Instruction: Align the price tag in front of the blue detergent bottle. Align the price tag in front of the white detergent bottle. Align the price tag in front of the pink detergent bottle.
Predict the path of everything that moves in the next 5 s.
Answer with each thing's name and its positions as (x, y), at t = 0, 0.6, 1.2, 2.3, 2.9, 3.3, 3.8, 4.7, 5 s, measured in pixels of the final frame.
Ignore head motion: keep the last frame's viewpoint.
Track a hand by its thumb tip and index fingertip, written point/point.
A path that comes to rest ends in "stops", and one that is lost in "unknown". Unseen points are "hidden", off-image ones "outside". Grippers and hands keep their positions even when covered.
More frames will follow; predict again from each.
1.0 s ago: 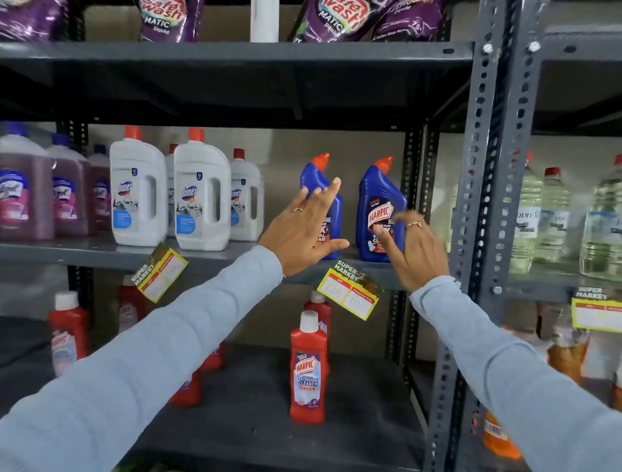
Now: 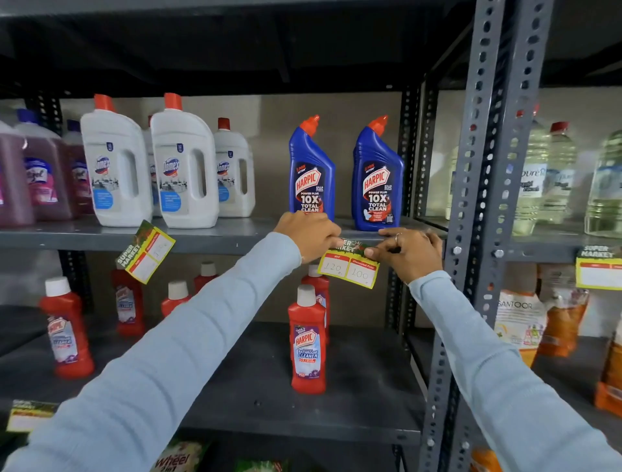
yellow supermarket price tag: (349, 265) (351, 264) (349, 258) (251, 248) (251, 248) (251, 248) (251, 248) hidden hidden
yellow supermarket price tag: (146, 252) (146, 252) (146, 252) (136, 251) (136, 267) (123, 266) (130, 255) (118, 254) (118, 254)
left hand: (341, 241)/(329, 240) (334, 251)/(324, 253) (337, 240)/(313, 248) (113, 255)/(110, 261) (118, 263)/(120, 266) (109, 249)/(109, 253) (118, 234)/(112, 242) outside outside
right hand: (366, 246)/(370, 247) (366, 247)/(373, 247) (366, 236)/(389, 240) (137, 224)/(152, 221) (149, 245)/(153, 250) (146, 253)/(150, 257) (148, 240)/(155, 247) (93, 239)/(91, 225) outside

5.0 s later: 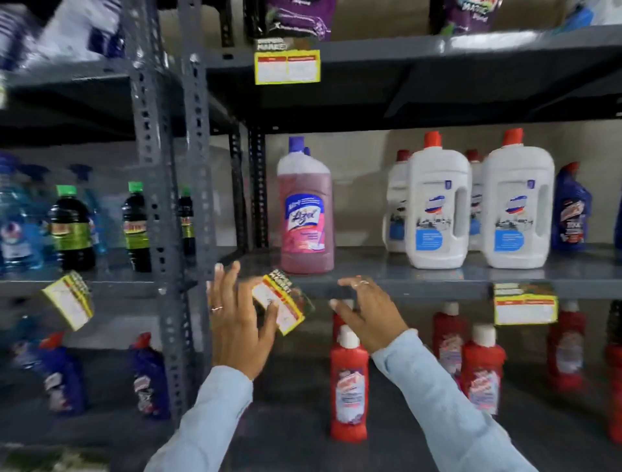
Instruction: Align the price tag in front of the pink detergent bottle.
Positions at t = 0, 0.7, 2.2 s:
yellow supermarket price tag: (280, 301) (284, 307) (296, 304)
left hand: (272, 298)/(257, 279) (273, 279)/(278, 275) (284, 283)/(257, 287)
right hand: (333, 304)/(338, 290) (301, 301)/(313, 299) (311, 282)/(328, 284)

